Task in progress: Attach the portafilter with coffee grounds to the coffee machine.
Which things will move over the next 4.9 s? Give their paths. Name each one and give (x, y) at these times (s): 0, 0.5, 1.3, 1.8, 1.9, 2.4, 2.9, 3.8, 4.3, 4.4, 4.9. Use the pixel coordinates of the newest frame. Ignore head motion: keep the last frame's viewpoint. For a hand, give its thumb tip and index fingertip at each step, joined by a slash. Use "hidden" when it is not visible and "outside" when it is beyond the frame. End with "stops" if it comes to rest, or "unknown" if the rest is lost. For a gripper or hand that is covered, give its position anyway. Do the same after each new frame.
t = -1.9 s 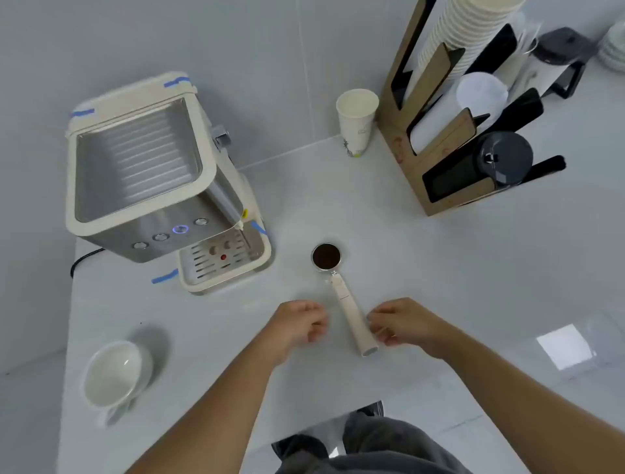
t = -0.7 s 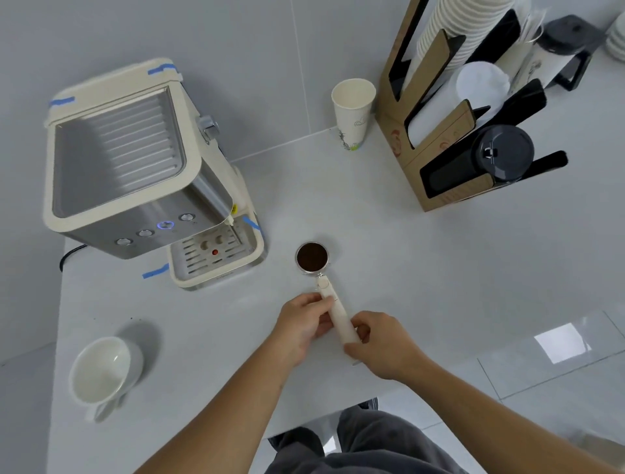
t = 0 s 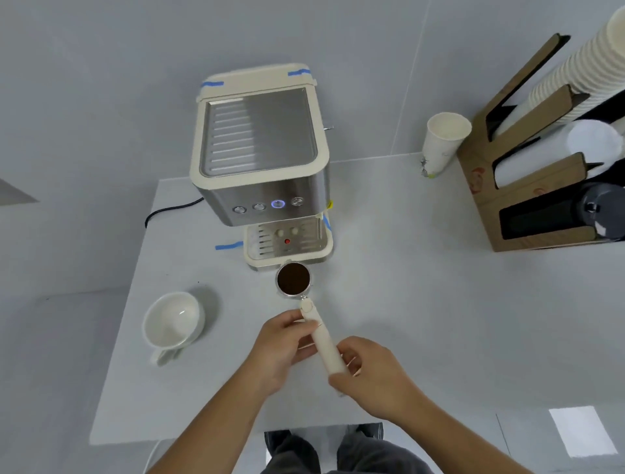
portafilter with cream handle: (313, 320) (273, 326) (270, 318) (280, 284) (280, 277) (278, 254) (272, 244) (262, 245) (239, 241) (235, 240) (233, 241)
left hand: (318, 324)/(322, 318) (274, 325)/(279, 315) (266, 314)/(274, 308) (225, 217)/(232, 203) (224, 179)/(230, 164) (274, 140)/(280, 113) stops
right hand: (331, 375)/(333, 359) (277, 377)/(275, 358) (267, 370)/(265, 349) (273, 331)/(272, 313) (272, 322)/(271, 304) (269, 295)/(267, 274) (261, 278)/(258, 256) (241, 274)/(246, 252) (207, 256)/(224, 240) (200, 248)/(221, 234) (200, 249)/(219, 234)

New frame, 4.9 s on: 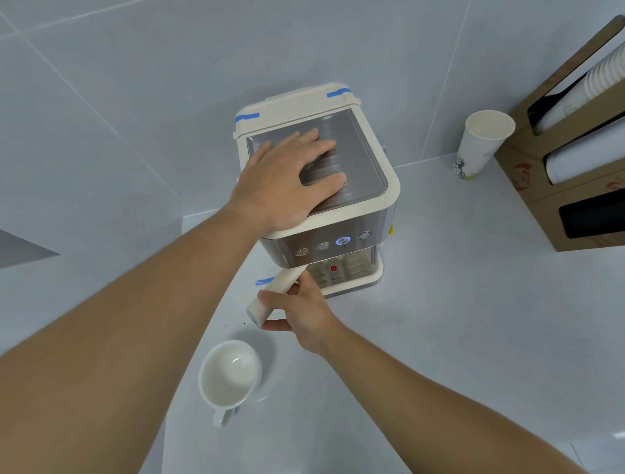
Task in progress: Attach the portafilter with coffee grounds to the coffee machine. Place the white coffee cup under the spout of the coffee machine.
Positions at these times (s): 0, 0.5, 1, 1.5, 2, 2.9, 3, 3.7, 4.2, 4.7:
portafilter with cream handle: (287, 280) (282, 279) (313, 280) (331, 277) (338, 276) stops
left hand: (341, 173)/(334, 138) (340, 172)/(334, 138) (342, 172)/(334, 140) (341, 178)/(336, 140) (341, 180)/(336, 140) (335, 175)/(331, 142) (332, 175)/(327, 145) (228, 314)/(235, 304) (182, 420)/(191, 418) (206, 432)/(217, 434)
right hand: (258, 296)/(271, 274) (253, 296)/(269, 276) (294, 317)/(292, 290) (316, 316)/(315, 289) (326, 319)/(324, 292) (343, 313)/(331, 301) (350, 314)/(333, 304) (377, 342)/(363, 342) (319, 377)/(314, 378) (266, 368)/(269, 363)

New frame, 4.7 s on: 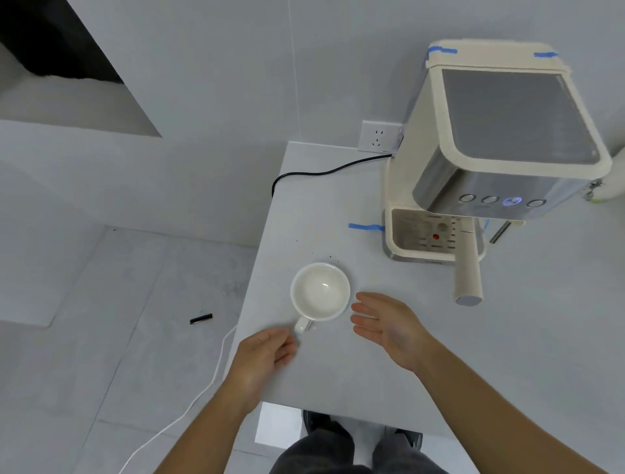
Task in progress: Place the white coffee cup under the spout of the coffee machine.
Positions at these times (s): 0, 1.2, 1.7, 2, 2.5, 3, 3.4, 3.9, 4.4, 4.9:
white ceramic coffee cup: (320, 291) (320, 292) (353, 293) (392, 300) (442, 303) (458, 261) (454, 239) (452, 234) (453, 229) (454, 228)
left hand: (287, 333)/(296, 338) (298, 327)/(301, 323) (322, 319)/(329, 317) (354, 319)/(363, 320) (400, 315)/(408, 316) (410, 275)/(413, 273) (408, 250)/(408, 252) (409, 242)/(408, 246) (408, 230)/(406, 236) (409, 228)/(406, 234)
right hand: (358, 299)/(356, 298) (344, 289)/(337, 279) (378, 299)/(374, 283) (418, 313)/(411, 297) (475, 320)/(463, 309) (484, 280)/(476, 268) (469, 259)/(466, 239) (465, 255)/(463, 249) (475, 243)/(463, 237) (476, 242)/(462, 237)

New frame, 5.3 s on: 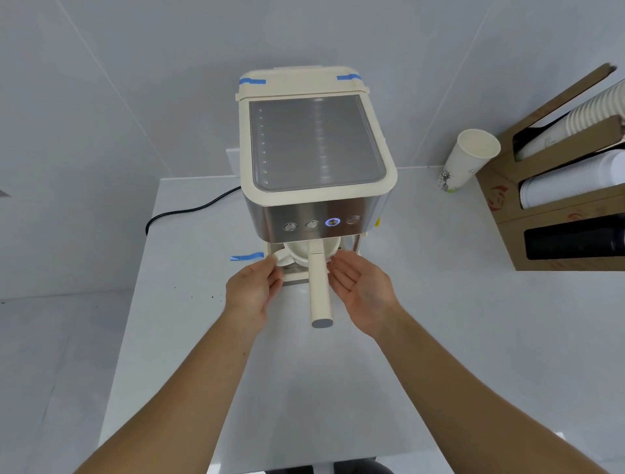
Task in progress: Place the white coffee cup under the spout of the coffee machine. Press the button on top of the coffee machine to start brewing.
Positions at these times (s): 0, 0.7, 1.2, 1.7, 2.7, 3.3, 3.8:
left hand: (273, 260)/(276, 265) (255, 254)/(260, 250) (280, 199)/(281, 166) (298, 205)/(303, 158) (297, 203)/(302, 155) stops
right hand: (341, 260)/(334, 258) (403, 223)/(389, 212) (370, 174)/(356, 151) (339, 224)/(335, 171) (333, 219)/(335, 170) (346, 191)/(339, 170) (349, 186)/(350, 181)

